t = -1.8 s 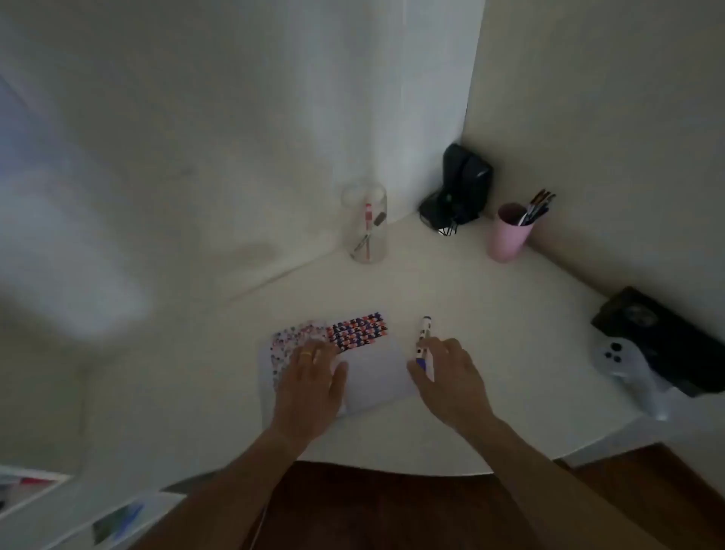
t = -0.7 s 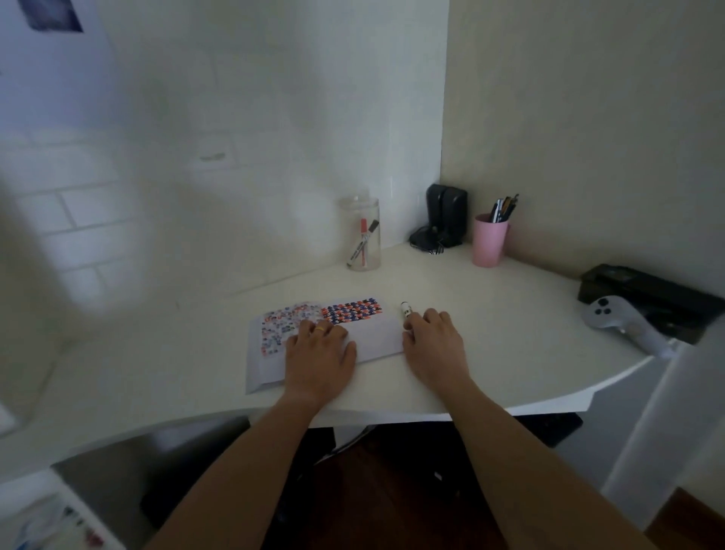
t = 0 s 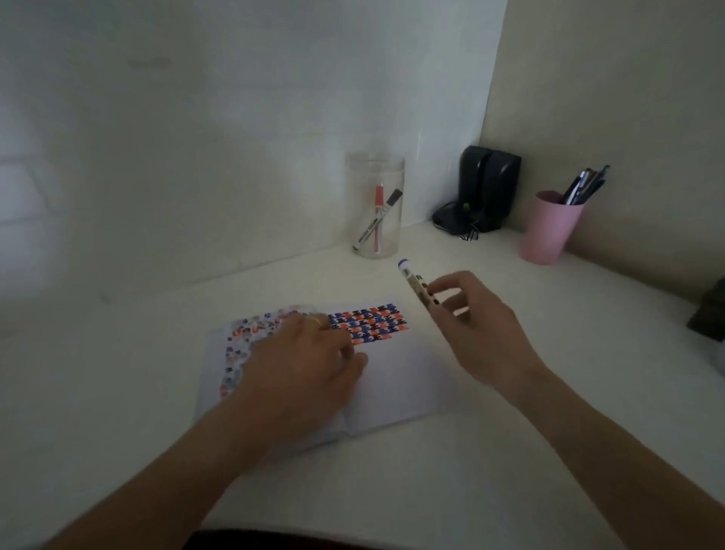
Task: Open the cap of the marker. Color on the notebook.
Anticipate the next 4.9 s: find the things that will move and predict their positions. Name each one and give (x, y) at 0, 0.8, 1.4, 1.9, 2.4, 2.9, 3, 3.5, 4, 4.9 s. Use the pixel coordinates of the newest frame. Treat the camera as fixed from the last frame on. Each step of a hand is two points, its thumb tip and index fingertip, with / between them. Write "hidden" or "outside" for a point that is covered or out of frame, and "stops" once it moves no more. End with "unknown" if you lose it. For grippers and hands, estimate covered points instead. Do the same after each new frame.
white marker with blue end: (421, 289) (425, 272) (432, 278) (492, 255) (453, 280) (445, 300) (445, 302) (438, 306) stops
blue marker cap: hidden (400, 307) (372, 292) (341, 279) (354, 304) (353, 320) stops
left hand: (362, 351)/(348, 358) (359, 297)/(360, 299) (384, 297)/(383, 285) (336, 269)/(340, 298) (362, 304)/(365, 302) (359, 326)/(372, 309) stops
right hand: (435, 302)/(429, 290) (412, 285)/(404, 284) (398, 274)/(390, 293) (464, 241)/(457, 252) (422, 279)/(412, 281) (405, 312)/(406, 313) (406, 314)/(408, 314) (400, 318)/(403, 319) stops

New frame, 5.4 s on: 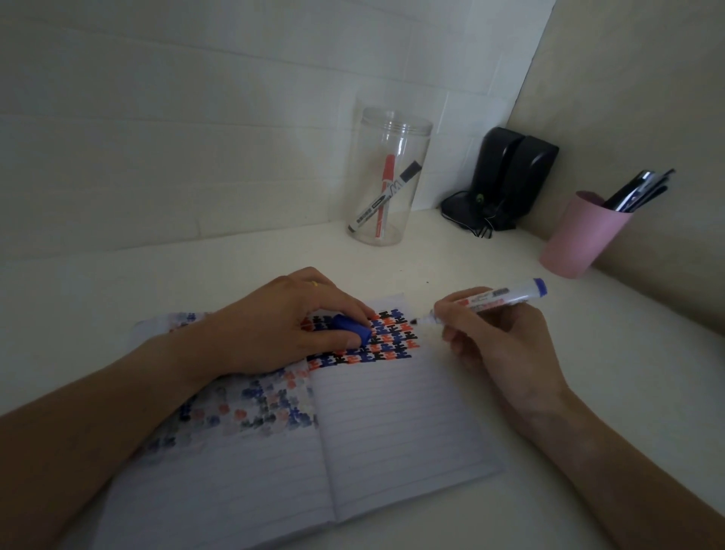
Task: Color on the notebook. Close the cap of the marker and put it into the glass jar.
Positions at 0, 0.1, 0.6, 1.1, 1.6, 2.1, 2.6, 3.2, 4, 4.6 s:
white marker with blue end: (484, 303) (491, 291) (453, 296) (432, 310) (427, 312) (423, 318) (420, 335) (407, 316) (385, 149) (385, 207)
blue marker cap: (351, 330) (352, 329) (347, 313) (349, 310) (349, 304) (354, 308) (369, 292) (425, 263) (403, 110) (409, 170)
left hand: (358, 337)/(375, 316) (358, 337)/(375, 315) (348, 318)/(366, 303) (352, 315)/(363, 298) (355, 312)/(363, 287) (368, 316)/(375, 292) (366, 297)/(385, 264) (337, 307)/(351, 316) (345, 301)/(346, 315) (345, 307)/(345, 316)
right hand: (438, 308)/(436, 312) (446, 291)/(443, 287) (449, 293)/(440, 285) (431, 315)/(426, 303) (429, 319)/(420, 305) (424, 327)/(414, 304) (417, 328)/(413, 319) (414, 300)/(428, 247) (409, 105)/(416, 90) (418, 139)/(414, 136)

